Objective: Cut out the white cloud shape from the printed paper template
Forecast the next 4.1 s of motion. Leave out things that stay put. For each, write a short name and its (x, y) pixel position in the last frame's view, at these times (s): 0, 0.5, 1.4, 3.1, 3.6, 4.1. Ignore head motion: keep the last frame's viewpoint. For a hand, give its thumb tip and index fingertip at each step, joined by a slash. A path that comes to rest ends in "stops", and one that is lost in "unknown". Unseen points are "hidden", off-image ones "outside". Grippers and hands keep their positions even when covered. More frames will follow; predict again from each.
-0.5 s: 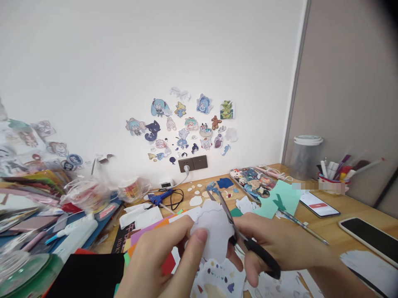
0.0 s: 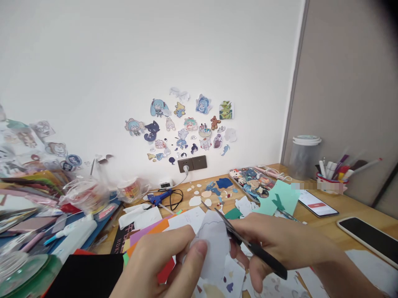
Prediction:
black-handled scissors: (239, 237) (235, 226) (229, 229) stops
white paper cloud shape: hidden hidden (201, 208) (191, 206) (195, 210) (199, 215)
right hand: (244, 297)/(241, 259) (235, 275)/(241, 251) (221, 277)/(223, 254) (224, 290)/(236, 259) (222, 289)/(231, 263) (221, 285)/(232, 259)

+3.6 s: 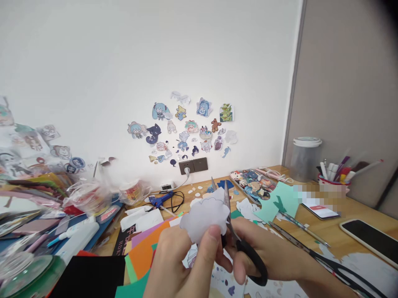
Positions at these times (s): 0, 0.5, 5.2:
right hand: (221, 287)/(230, 263) (221, 284)/(231, 260) (216, 270)/(231, 264)

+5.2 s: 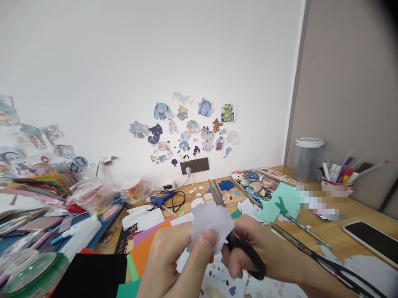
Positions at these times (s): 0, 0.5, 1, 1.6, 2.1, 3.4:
black-handled scissors: (229, 232) (250, 199) (249, 195) (254, 193) (255, 192) (266, 196)
white paper cloud shape: hidden (216, 215) (216, 196) (218, 200) (217, 198) (219, 202)
right hand: (218, 269)/(233, 263) (221, 221)/(230, 213) (222, 204)/(229, 202) (225, 202)/(231, 202) (226, 199)/(232, 200) (231, 205)/(237, 210)

